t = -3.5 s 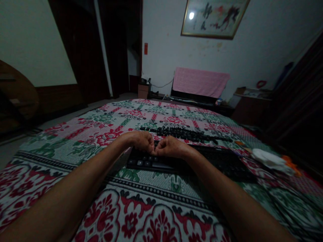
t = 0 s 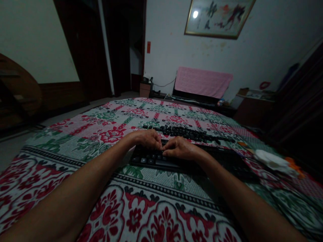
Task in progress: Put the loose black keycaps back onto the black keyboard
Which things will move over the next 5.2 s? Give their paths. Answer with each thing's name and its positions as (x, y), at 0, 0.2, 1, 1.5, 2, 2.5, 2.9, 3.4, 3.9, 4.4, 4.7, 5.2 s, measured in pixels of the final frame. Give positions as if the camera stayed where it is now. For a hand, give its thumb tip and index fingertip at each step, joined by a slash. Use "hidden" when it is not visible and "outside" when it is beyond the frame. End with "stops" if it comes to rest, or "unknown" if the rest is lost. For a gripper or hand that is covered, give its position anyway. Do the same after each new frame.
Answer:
black keycap: hidden hidden hidden hidden hidden hidden (165, 131) (168, 138) (169, 151) (168, 153) stops
left hand: (163, 150)/(159, 152) (163, 152)/(160, 152) (163, 153)/(160, 152) (161, 153)/(159, 152) (155, 136)/(153, 138) (155, 136)/(151, 139) (155, 136)/(152, 139) (154, 135)/(152, 139) (154, 136)/(152, 139) (158, 138)/(156, 138) (168, 152)/(162, 153) (167, 153)/(163, 153)
right hand: (166, 154)/(164, 154) (165, 154)/(164, 155) (164, 154)/(163, 152) (166, 154)/(164, 154) (169, 135)/(166, 135) (167, 134)/(166, 134) (167, 135)/(167, 136) (169, 141)/(168, 141) (171, 155)/(169, 153) stops

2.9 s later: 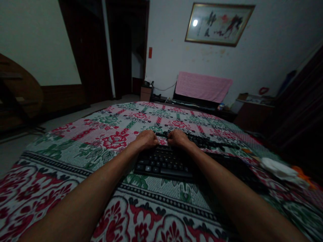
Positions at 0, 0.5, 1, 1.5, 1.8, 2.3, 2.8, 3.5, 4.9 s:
black keycap: (168, 136) (172, 145) (174, 159) (173, 160) stops
left hand: (159, 142)/(156, 145) (158, 142)/(155, 145) (158, 143)/(156, 145) (162, 144)/(160, 145) (174, 160)/(167, 161) (172, 161)/(168, 161) stops
right hand: (171, 141)/(170, 142) (174, 148)/(173, 147) (177, 163)/(174, 160) (176, 164)/(175, 162) (176, 165)/(174, 162) (175, 165)/(174, 162) (175, 165)/(175, 162) (177, 163)/(176, 164) (177, 164)/(176, 164)

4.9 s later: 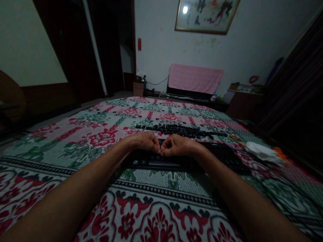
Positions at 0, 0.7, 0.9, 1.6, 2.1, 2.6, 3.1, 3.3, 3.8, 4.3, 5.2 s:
left hand: (159, 152)/(158, 154) (159, 151)/(158, 153) (159, 151)/(158, 153) (159, 152)/(157, 153) (159, 142)/(157, 144) (135, 142)/(136, 140) (132, 142)/(134, 139) (135, 143)/(136, 140) (145, 136)/(143, 137) (146, 137)/(142, 139) (143, 141)/(145, 137)
right hand: (164, 155)/(164, 155) (164, 154)/(164, 154) (163, 153)/(164, 154) (160, 152)/(166, 154) (173, 140)/(172, 143) (191, 152)/(185, 149) (189, 155)/(185, 154) stops

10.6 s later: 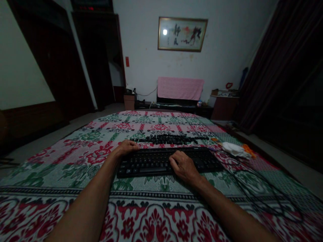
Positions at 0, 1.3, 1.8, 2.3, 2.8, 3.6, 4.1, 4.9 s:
black keycap: hidden hidden (156, 143) (154, 157) (155, 157) (155, 153) (155, 155) (157, 156)
left hand: (141, 148)/(137, 152) (140, 148)/(137, 151) (140, 148)/(137, 151) (141, 148)/(138, 151) (148, 150)/(148, 151) (152, 153)/(153, 156) stops
right hand: (172, 159)/(172, 162) (155, 143)/(155, 140) (158, 146)/(156, 143) (157, 160)/(153, 157) (158, 159)/(154, 157) (157, 156)/(155, 155) (158, 157)/(156, 157) (159, 158)/(158, 159)

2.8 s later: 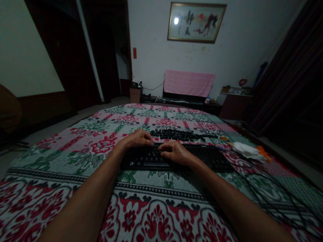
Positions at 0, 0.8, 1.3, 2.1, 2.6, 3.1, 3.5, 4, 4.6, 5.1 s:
left hand: (153, 144)/(153, 145) (157, 148)/(157, 150) (158, 149)/(157, 152) (157, 150)/(157, 152) (158, 153)/(157, 155) stops

